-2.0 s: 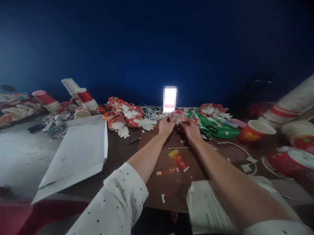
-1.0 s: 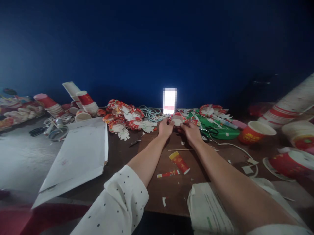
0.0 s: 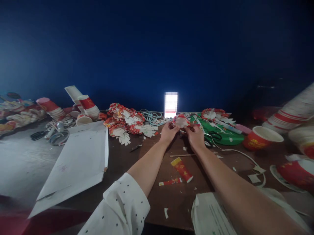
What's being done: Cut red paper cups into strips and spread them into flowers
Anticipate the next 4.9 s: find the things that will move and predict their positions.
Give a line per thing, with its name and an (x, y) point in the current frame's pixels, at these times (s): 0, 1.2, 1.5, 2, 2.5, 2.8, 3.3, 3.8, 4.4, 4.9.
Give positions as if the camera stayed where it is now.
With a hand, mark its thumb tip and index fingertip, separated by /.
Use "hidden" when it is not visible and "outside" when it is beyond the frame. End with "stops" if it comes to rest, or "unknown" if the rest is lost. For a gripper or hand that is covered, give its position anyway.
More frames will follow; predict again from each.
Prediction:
red and white paper cup flower: (181, 121) (181, 122) (179, 122) (177, 122) (175, 122) (176, 122) (174, 121) (174, 122) (171, 119) (171, 119)
black-handled scissors: (212, 136) (212, 136) (212, 136) (212, 136) (212, 136) (212, 136) (208, 137) (204, 137) (195, 131) (194, 131)
left hand: (180, 126)/(175, 122) (179, 124)/(178, 122) (178, 126)/(177, 124) (180, 126)/(177, 124) (180, 126)/(177, 123) (180, 126)/(177, 123) (177, 124)/(174, 122) (174, 124)/(172, 123) (171, 122)/(171, 121) (172, 122)/(170, 121)
right hand: (184, 125)/(185, 124) (183, 126)/(184, 125) (182, 127)/(183, 125) (180, 127)/(181, 126) (180, 127)/(180, 127) (179, 126)/(180, 127) (194, 125)/(194, 124) (207, 140)/(206, 135) (190, 129)/(189, 132) (196, 121)/(190, 129)

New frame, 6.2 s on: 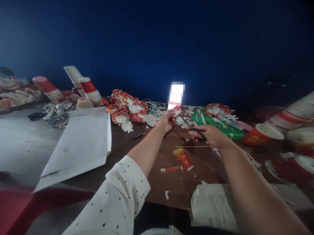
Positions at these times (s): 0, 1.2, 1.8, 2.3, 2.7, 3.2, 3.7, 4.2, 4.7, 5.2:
right hand: (189, 133)/(186, 129) (189, 132)/(185, 129) (188, 131)/(185, 130) (188, 132)/(187, 133) (190, 132)/(193, 138) (185, 132)/(185, 130) (184, 133)/(184, 133) (185, 131)/(183, 131) (185, 131)/(186, 135) (185, 130)/(187, 135)

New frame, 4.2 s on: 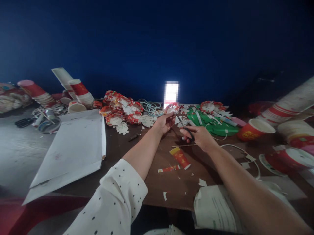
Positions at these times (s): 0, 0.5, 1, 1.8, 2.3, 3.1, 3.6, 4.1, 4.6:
red and white paper cup flower: (172, 109) (172, 109) (173, 109) (181, 111) (181, 111) (181, 112) (182, 113) (181, 113) (185, 112)
left hand: (173, 113)/(174, 113) (173, 113)/(173, 113) (172, 112)/(172, 112) (180, 115)/(180, 117) (179, 116)/(179, 118) (179, 117)/(178, 119) (180, 118)/(179, 119) (179, 119)/(178, 121) (178, 117)/(179, 117)
right hand: (181, 130)/(179, 130) (181, 130)/(182, 134) (181, 129)/(183, 134) (182, 127)/(185, 133) (182, 127)/(185, 134) (181, 129)/(183, 133) (182, 128)/(185, 134) (182, 130)/(186, 138) (184, 127)/(187, 134)

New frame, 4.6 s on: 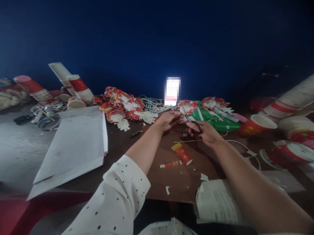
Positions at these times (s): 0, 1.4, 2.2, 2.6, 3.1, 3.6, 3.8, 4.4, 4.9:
red and white paper cup flower: (187, 108) (189, 109) (186, 112) (187, 112) (186, 114) (185, 114) (185, 114) (184, 114) (183, 113)
right hand: (186, 123)/(189, 130) (188, 126)/(185, 127) (186, 129)/(184, 129) (184, 130)/(182, 128) (184, 128)/(183, 129) (184, 129)/(182, 128) (184, 129)/(182, 128) (183, 128)/(183, 130) (182, 126)/(180, 128)

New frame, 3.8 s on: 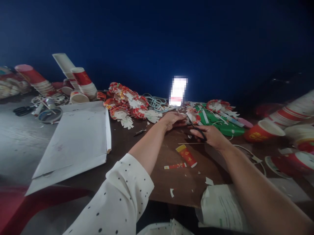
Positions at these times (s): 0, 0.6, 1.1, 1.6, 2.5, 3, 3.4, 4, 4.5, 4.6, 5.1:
left hand: (187, 116)/(185, 116) (189, 116)/(186, 117) (189, 114)/(185, 115) (186, 113)/(185, 114) (185, 110)/(182, 111) (187, 109)/(183, 112) unknown

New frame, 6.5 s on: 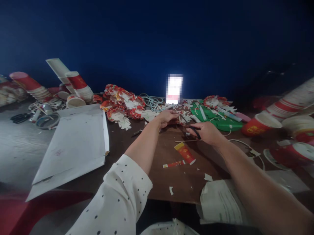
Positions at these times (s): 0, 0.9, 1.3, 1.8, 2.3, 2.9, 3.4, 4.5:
red and white paper cup flower: (184, 114) (182, 114) (182, 114) (177, 117) (178, 117) (172, 110) (174, 106) (184, 107)
black-handled scissors: (190, 127) (188, 126) (196, 124) (217, 123) (215, 123) (216, 119) stops
left hand: (182, 114)/(180, 114) (184, 117)/(182, 118) (180, 118)/(179, 117) (166, 106)/(163, 105) (174, 118)/(172, 113) (168, 108)/(164, 103) (168, 106)/(164, 102) (182, 107)/(181, 104)
right hand: (186, 130)/(186, 133) (186, 128)/(187, 130) (190, 126)/(189, 127) (207, 122)/(218, 117) (213, 125)/(212, 121) (202, 116)/(199, 111) (172, 109)/(170, 109) (185, 107)/(183, 107)

